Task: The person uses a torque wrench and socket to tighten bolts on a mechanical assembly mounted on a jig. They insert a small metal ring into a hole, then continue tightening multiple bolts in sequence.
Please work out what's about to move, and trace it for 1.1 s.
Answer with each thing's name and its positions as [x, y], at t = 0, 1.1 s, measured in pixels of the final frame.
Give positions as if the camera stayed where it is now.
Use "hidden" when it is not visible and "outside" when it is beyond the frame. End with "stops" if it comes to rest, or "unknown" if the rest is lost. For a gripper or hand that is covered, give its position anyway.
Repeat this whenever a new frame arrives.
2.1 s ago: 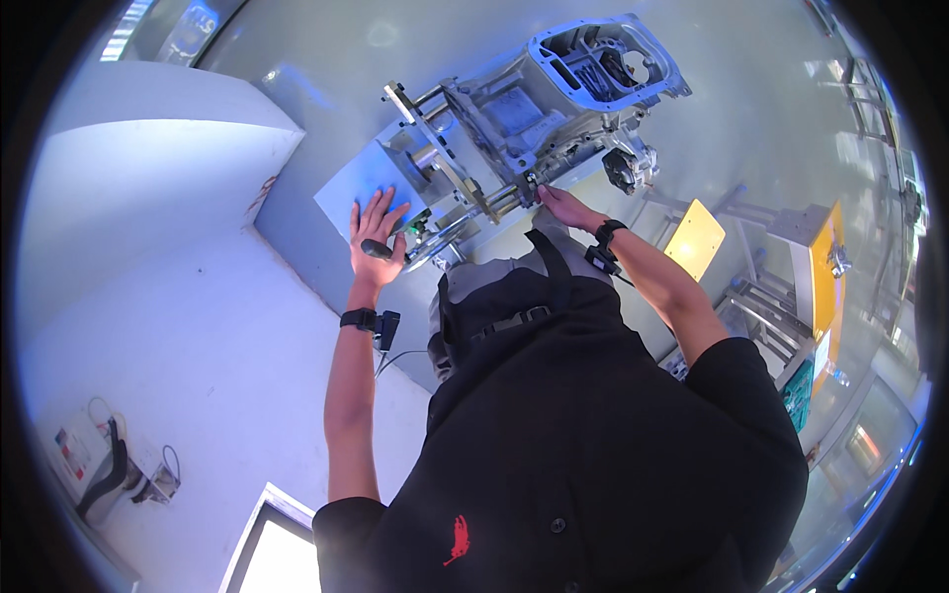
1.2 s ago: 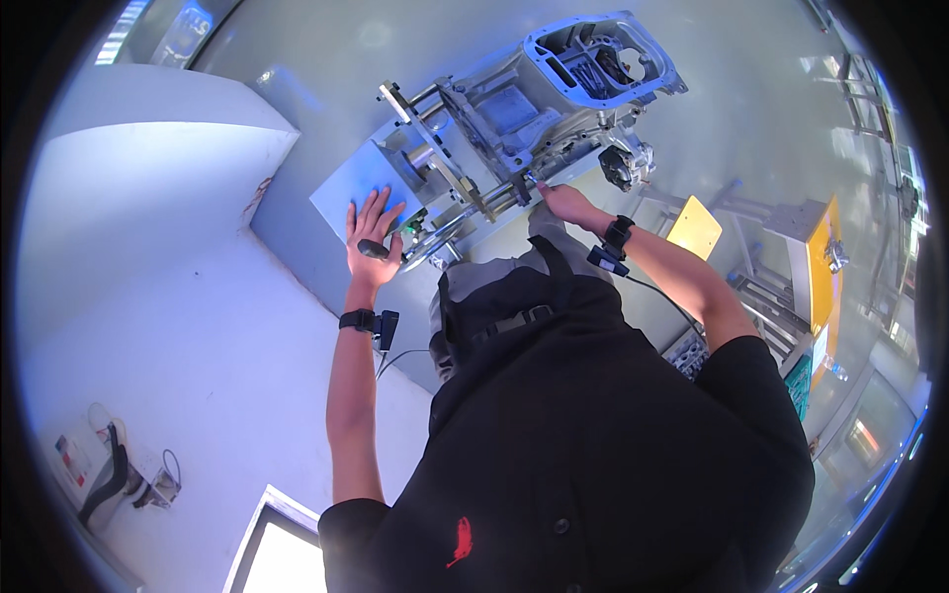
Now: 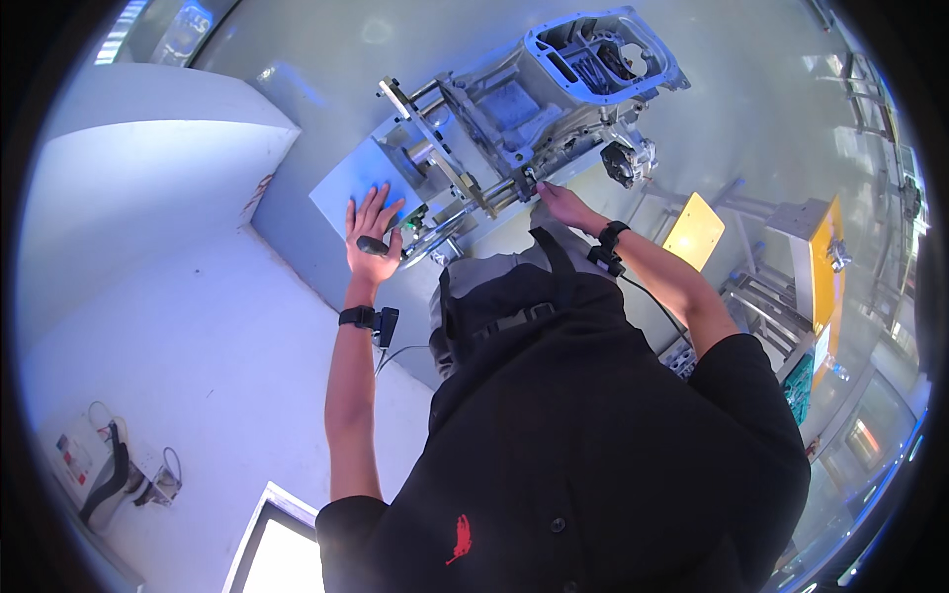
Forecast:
small metal wrench: [535, 181] [547, 197]

